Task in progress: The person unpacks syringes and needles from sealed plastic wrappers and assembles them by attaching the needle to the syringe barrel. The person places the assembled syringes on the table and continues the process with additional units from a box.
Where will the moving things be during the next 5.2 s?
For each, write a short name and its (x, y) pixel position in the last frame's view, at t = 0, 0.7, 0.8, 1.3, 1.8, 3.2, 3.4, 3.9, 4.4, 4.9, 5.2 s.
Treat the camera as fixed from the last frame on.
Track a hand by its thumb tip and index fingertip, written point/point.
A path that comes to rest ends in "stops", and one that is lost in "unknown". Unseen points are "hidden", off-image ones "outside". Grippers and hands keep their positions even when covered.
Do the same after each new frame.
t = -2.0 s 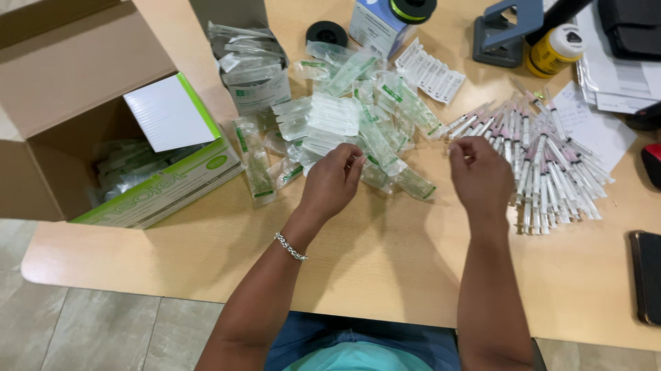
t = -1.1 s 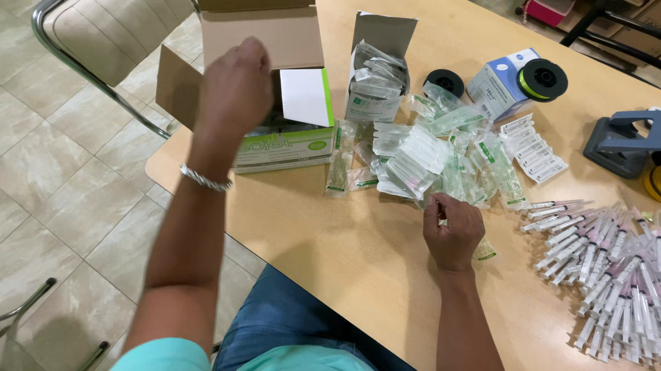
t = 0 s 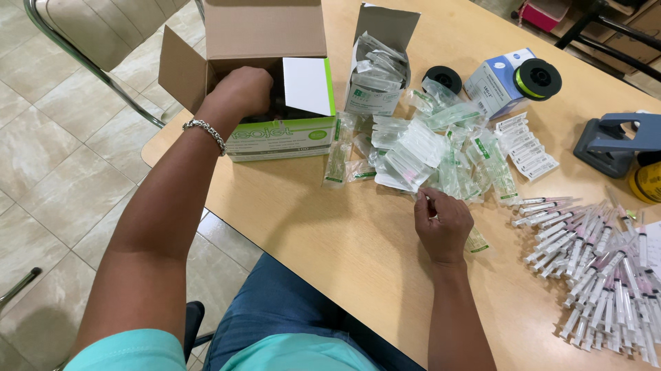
clear plastic syringe: hidden (226, 42) (223, 18) (449, 188) (440, 203) (451, 199) (444, 208) (445, 210) (446, 213) stops
clear and green syringe wrapper: hidden (230, 42) (228, 17) (453, 187) (447, 201) (454, 195) (448, 202) (450, 205) (452, 208) stops
white strip of needle blister packs: (414, 154) (414, 154) (414, 154) (414, 154) (414, 154) (417, 152) (413, 147) (448, 200) (444, 203) (447, 191) (450, 186)
left hand: (252, 102)/(259, 105) (200, 44)/(196, 51) (195, 24)/(185, 39) (436, 197)/(440, 180) (428, 203)/(427, 200) (402, 170)/(389, 147) (402, 160)/(392, 151) (432, 198)/(429, 197) (434, 200)/(436, 199) (429, 203)/(424, 201) (443, 202)/(430, 203)
right hand: (423, 195)/(421, 194) (424, 193)/(422, 192) (425, 194)/(423, 192) (457, 201)/(462, 190) (433, 212)/(433, 202) (449, 215)/(450, 198) (437, 214)/(438, 206) (452, 209)/(447, 216) (452, 216)/(441, 223) (448, 209)/(446, 227) (453, 206)/(454, 228)

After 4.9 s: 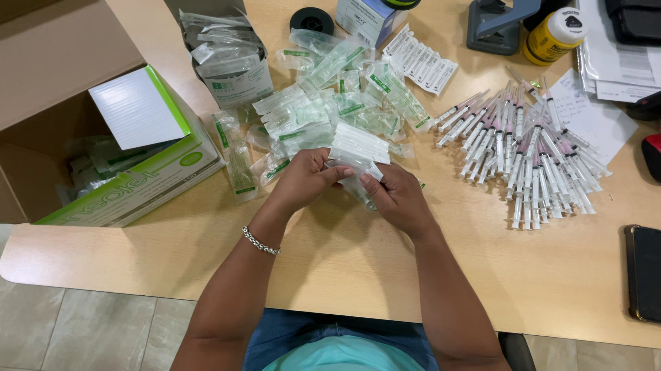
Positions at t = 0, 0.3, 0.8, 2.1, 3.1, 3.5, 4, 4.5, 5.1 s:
clear plastic syringe: (358, 191) (358, 191) (358, 191) (358, 191) (374, 168) (372, 159) stops
clear and green syringe wrapper: (358, 191) (358, 191) (358, 191) (358, 191) (366, 174) stops
white strip of needle blister packs: (358, 151) (358, 146) (363, 133) (305, 101) stops
capped needle with pink hub: hidden hidden (362, 167) (366, 156) (333, 137) (343, 155) (343, 155) (346, 157) (343, 160)
left hand: (347, 173)/(342, 171) (359, 166)/(349, 171) (354, 158)/(352, 159) (312, 126)/(293, 105) (327, 137)/(332, 132) (342, 152)/(349, 145) (344, 153)/(349, 148) (349, 156)/(353, 151) (340, 161)/(348, 155)
right hand: (363, 174)/(371, 191) (368, 168)/(380, 187) (380, 167)/(382, 180) (383, 155)/(383, 154) (372, 167)/(370, 159) (378, 162)/(373, 153) stops

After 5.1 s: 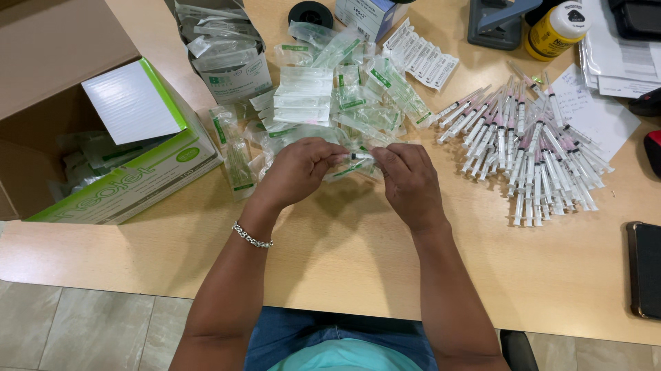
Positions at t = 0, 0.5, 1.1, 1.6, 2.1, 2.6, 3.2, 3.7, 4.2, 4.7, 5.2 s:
clear plastic syringe: (370, 157) (362, 161) (367, 160) (368, 161) (375, 160) (386, 158) (381, 145) (382, 160) (385, 157) stops
clear and green syringe wrapper: (365, 167) (356, 172) (364, 169) (366, 166) (372, 166) (384, 160) (383, 147) (379, 161) (381, 157) stops
left hand: (339, 157)/(347, 151) (335, 158)/(339, 161) (345, 160)/(344, 159) (342, 152)/(339, 152) (353, 154)/(350, 150) (354, 154)/(353, 151) (352, 155)/(362, 158) (366, 178)/(373, 197) (374, 179)/(381, 188) stops
right hand: (379, 158)/(374, 151) (367, 164)/(363, 159) (377, 161)/(369, 154) (371, 167)/(372, 158) (387, 168)/(386, 165) (398, 163)/(413, 150) (408, 155)/(432, 122) (388, 163)/(391, 131) (384, 159)/(384, 151) (384, 157)/(386, 157) (386, 157)/(388, 158)

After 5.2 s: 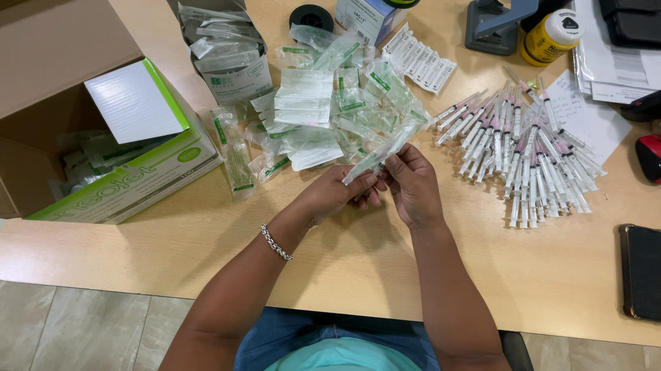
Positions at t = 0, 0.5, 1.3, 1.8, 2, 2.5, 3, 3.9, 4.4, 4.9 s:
clear plastic syringe: (386, 154) (391, 157) (398, 155) (395, 164) (392, 163) (387, 163) (376, 181) (328, 175) (365, 167) (322, 141)
clear and green syringe wrapper: (383, 153) (390, 159) (397, 159) (396, 168) (392, 165) (389, 171) (373, 196) (358, 139) (380, 166) (393, 157)
left hand: (376, 176)/(381, 188) (376, 183)/(384, 193) (365, 173)/(365, 174) (359, 169)/(368, 163) (360, 169)/(371, 158) (356, 162)/(364, 158) (368, 183)/(378, 173) (328, 132)/(342, 143) (371, 169)/(381, 156) (316, 125)/(330, 130)
right hand: (385, 155)/(388, 156) (391, 159)/(394, 149) (439, 141)/(439, 127) (440, 141)/(445, 138) (420, 148)/(426, 136) (435, 146)/(439, 145) (403, 148)/(403, 149) (394, 165)/(391, 160) (378, 161)/(384, 151) (404, 151)/(414, 132)

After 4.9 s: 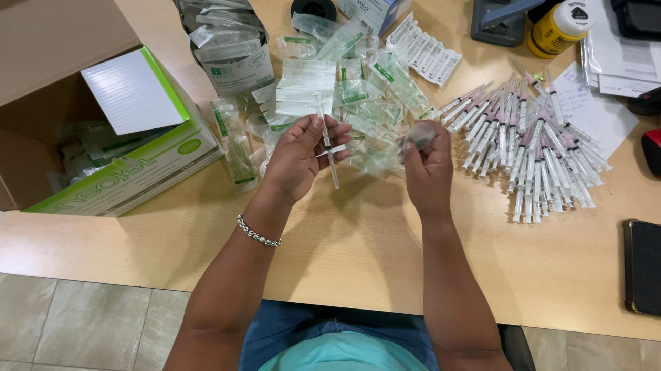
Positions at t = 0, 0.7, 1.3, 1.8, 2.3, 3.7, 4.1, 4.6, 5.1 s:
clear plastic syringe: (325, 134) (347, 136) (343, 133) (324, 116) (344, 128) (341, 132) (341, 135) (345, 141) (363, 185)
clear and green syringe wrapper: (398, 150) (386, 136) stops
capped needle with pink hub: (333, 150) hidden hidden hidden hidden (375, 157) (377, 157) (379, 156) (405, 146)
left hand: (320, 117)/(333, 123) (363, 156)/(359, 145) (364, 148)/(365, 139) (338, 133)/(344, 123) (352, 145)/(358, 149) (360, 145)/(363, 137) (363, 149)/(365, 140) (337, 138)/(320, 97) (374, 166)/(384, 185)
right hand: (408, 144)/(418, 125) (363, 158)/(368, 152) (366, 163)/(367, 169) (369, 160)/(354, 169) (388, 159)/(372, 147) (383, 162)/(384, 157) (382, 158)/(381, 158) (379, 158)/(378, 156) (408, 157)/(410, 134)

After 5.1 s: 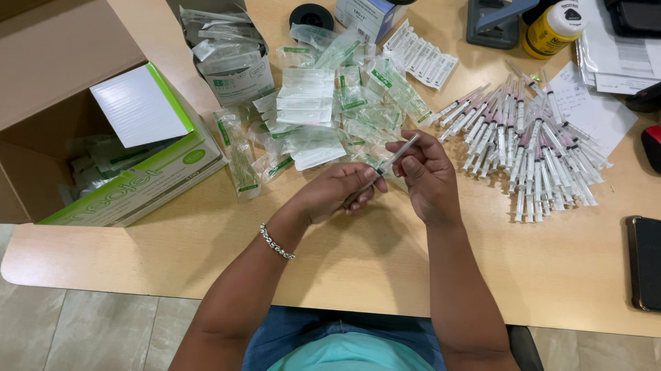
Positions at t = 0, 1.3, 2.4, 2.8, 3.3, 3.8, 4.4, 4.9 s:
clear plastic syringe: (364, 188) (386, 164) (463, 116) hidden hidden hidden hidden hidden
capped needle with pink hub: (403, 148) (418, 140) hidden hidden hidden hidden hidden hidden
second syringe sealed in clear and green wrapper: hidden hidden hidden hidden hidden hidden (73, 119) (49, 72)
left hand: (373, 169)/(384, 187) (378, 169)/(384, 178) (359, 155)/(364, 159) (179, 136)/(186, 123) (127, 167)/(126, 169) (107, 168)/(111, 185) (40, 127)/(36, 128) outside
right hand: (406, 158)/(408, 136) (410, 143)/(412, 137) (450, 132)/(450, 127) (352, 177)/(354, 173) (359, 177)/(359, 179) (361, 176)/(359, 177) (362, 177)/(360, 178) (419, 163)/(415, 154)

